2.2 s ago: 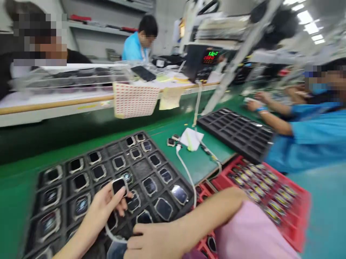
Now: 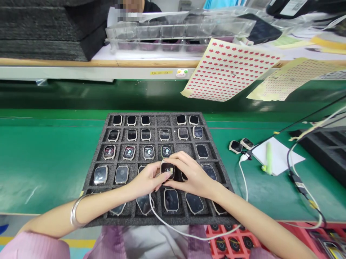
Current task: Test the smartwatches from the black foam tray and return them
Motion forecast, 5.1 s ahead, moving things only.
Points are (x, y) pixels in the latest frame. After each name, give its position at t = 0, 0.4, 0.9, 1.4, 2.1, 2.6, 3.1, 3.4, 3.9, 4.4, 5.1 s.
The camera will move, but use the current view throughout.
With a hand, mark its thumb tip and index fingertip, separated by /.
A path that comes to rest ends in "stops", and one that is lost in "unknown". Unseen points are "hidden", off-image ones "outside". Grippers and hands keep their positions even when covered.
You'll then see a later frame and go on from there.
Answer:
silver smartwatch: (168, 170) (170, 179) (167, 170) (180, 155) (185, 152) stops
silver smartwatch: (202, 151) (202, 151) (202, 151) (202, 151) (204, 151) (179, 171) (179, 177) (179, 177) (182, 177) (205, 153) (203, 153)
silver smartwatch: (209, 172) (209, 172) (209, 172) (209, 172) (209, 172) (209, 172) (209, 172) (209, 172) (209, 172) (209, 172) (181, 178)
black charging dock with white cable: hidden hidden hidden (167, 168) (181, 172) hidden hidden hidden hidden (180, 176) hidden
left hand: (174, 172)/(174, 171) (173, 182)/(174, 185) (175, 171)/(174, 171) (177, 184)/(174, 170) (192, 186)/(187, 176) (189, 177)/(186, 172) (186, 181)/(187, 177) (186, 182)/(187, 176) (190, 189)/(188, 174) (190, 192)/(188, 180) (191, 197)/(188, 178)
right hand: (166, 180)/(163, 163) (177, 182)/(166, 169) (168, 183)/(163, 160) (178, 163)/(175, 149) (201, 157)/(200, 147) (179, 179)/(174, 165) (177, 186)/(177, 169) (177, 186)/(177, 170) (183, 187)/(179, 169) (211, 169)/(204, 157) (186, 189)/(181, 174)

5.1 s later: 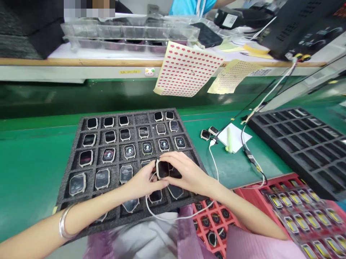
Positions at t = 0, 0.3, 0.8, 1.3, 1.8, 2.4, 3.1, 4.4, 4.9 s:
silver smartwatch: (163, 169) (160, 168) (160, 171) (161, 171) (166, 171) (172, 165) (178, 158) stops
silver smartwatch: hidden hidden hidden hidden hidden (167, 164) (149, 168) (147, 171) (167, 159)
black charging dock with white cable: hidden hidden hidden hidden (159, 171) (152, 171) hidden hidden (145, 165)
left hand: (171, 182)/(168, 166) (169, 171)/(168, 167) (167, 175)/(168, 170) (167, 176)/(168, 172) (171, 181)/(169, 170) (160, 183)/(160, 174) (158, 174)/(157, 169) (155, 172)/(154, 173) (150, 168)/(152, 172)
right hand: (166, 176)/(160, 164) (163, 174)/(157, 162) (163, 177)/(158, 164) (162, 177)/(158, 164) (169, 177)/(165, 162) (172, 171)/(167, 160) (153, 176)/(146, 163) (150, 180)/(146, 164) (167, 167)/(165, 155)

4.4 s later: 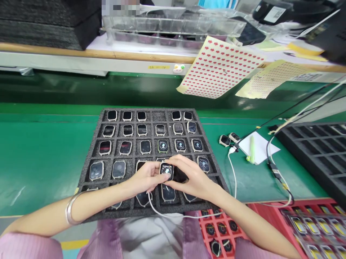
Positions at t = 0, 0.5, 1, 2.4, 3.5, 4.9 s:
silver smartwatch: (167, 171) (187, 162) hidden (182, 158) stops
silver smartwatch: hidden hidden (161, 164) (142, 167) (150, 178) (161, 160)
silver smartwatch: (141, 166) (141, 166) (141, 166) (141, 166) (141, 166) (129, 176)
black charging dock with white cable: hidden (164, 164) (145, 167) hidden hidden hidden
left hand: (174, 173)/(170, 174) (170, 168)/(170, 172) (149, 176)/(150, 172) (150, 170)/(148, 170) (157, 184)/(158, 177) (137, 178)/(139, 174)
right hand: (167, 180)/(164, 163) (185, 170)/(184, 157) (163, 171)/(161, 162) (152, 209)/(143, 205) (154, 185)/(148, 169) (133, 181)/(126, 169)

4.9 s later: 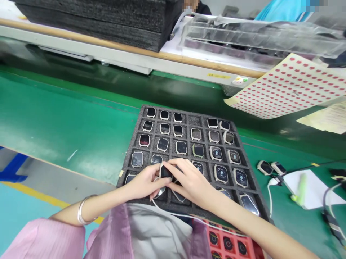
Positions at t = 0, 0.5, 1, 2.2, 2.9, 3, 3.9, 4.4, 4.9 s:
silver smartwatch: (165, 173) (165, 175) (166, 176) hidden (178, 164) stops
silver smartwatch: (156, 160) (156, 160) (156, 160) (156, 160) (149, 171) (148, 171) (152, 174) stops
left hand: (173, 178)/(170, 175) (174, 179)/(170, 180) (172, 181)/(172, 177) (156, 176)/(155, 169) (156, 175)/(156, 170) (156, 175)/(155, 172) (156, 178)/(157, 172) (157, 179)/(158, 171) (158, 180)/(159, 174)
right hand: (166, 179)/(161, 165) (195, 174)/(192, 166) (180, 185)/(176, 166) (156, 167)/(156, 158) (151, 178)/(145, 165) (150, 180)/(145, 165) (150, 185)/(149, 167) stops

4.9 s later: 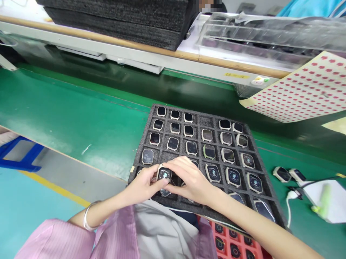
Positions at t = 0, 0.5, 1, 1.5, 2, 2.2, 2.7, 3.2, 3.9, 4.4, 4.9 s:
silver smartwatch: (164, 175) (172, 164) (172, 159) (172, 154) (172, 149) stops
silver smartwatch: (148, 156) (148, 156) (146, 155) (145, 174) (148, 177) (150, 178) (148, 178) (150, 174) (159, 169) (158, 164) (154, 146)
silver smartwatch: (139, 172) (139, 172) (139, 172) (139, 172) (139, 172) (139, 172) (139, 172) (139, 172) (139, 172) (139, 172) (148, 167)
black charging dock with white cable: hidden (158, 167) (139, 171) hidden hidden hidden hidden hidden hidden (151, 166) (130, 163)
black foam tray: (200, 159) (200, 159) (200, 159) (200, 159) (200, 159) (200, 159) (200, 159) (200, 156) (201, 149) stops
left hand: (170, 179)/(170, 174) (167, 181)/(165, 168) (147, 177)/(147, 170) (153, 183)/(152, 171) (155, 183)/(155, 174) (159, 187)/(156, 175) (154, 180)/(156, 179) (155, 174)/(156, 178) (164, 170)/(165, 168) (162, 176)/(162, 166) (138, 166)/(138, 163)
right hand: (164, 184)/(162, 167) (169, 172)/(169, 158) (150, 163)/(149, 153) (150, 179)/(141, 167) (153, 183)/(146, 170) (155, 185)/(148, 170) (152, 188)/(150, 169) (172, 198)/(169, 182) (161, 178)/(158, 160) (159, 167)/(156, 155) (151, 168)/(151, 160)

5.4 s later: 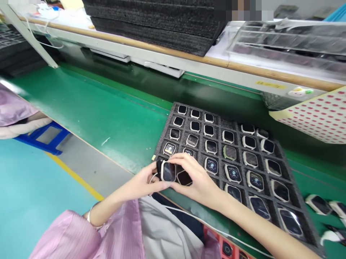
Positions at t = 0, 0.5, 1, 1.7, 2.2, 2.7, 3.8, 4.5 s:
silver smartwatch: (168, 171) (168, 168) (166, 173) (165, 173) (165, 176) (172, 174) (178, 175) (183, 174)
left hand: (169, 182)/(169, 169) (174, 173)/(174, 170) (172, 176)/(171, 174) (171, 177)/(171, 175) (171, 177)/(168, 182) (173, 173)/(175, 184) (178, 175)/(176, 180) (185, 175)/(183, 176)
right hand: (171, 177)/(168, 164) (170, 176)/(167, 164) (166, 181)/(164, 167) (165, 183)/(163, 166) (164, 188)/(163, 167) (174, 171)/(169, 164) (177, 184)/(172, 166) (182, 183)/(178, 164)

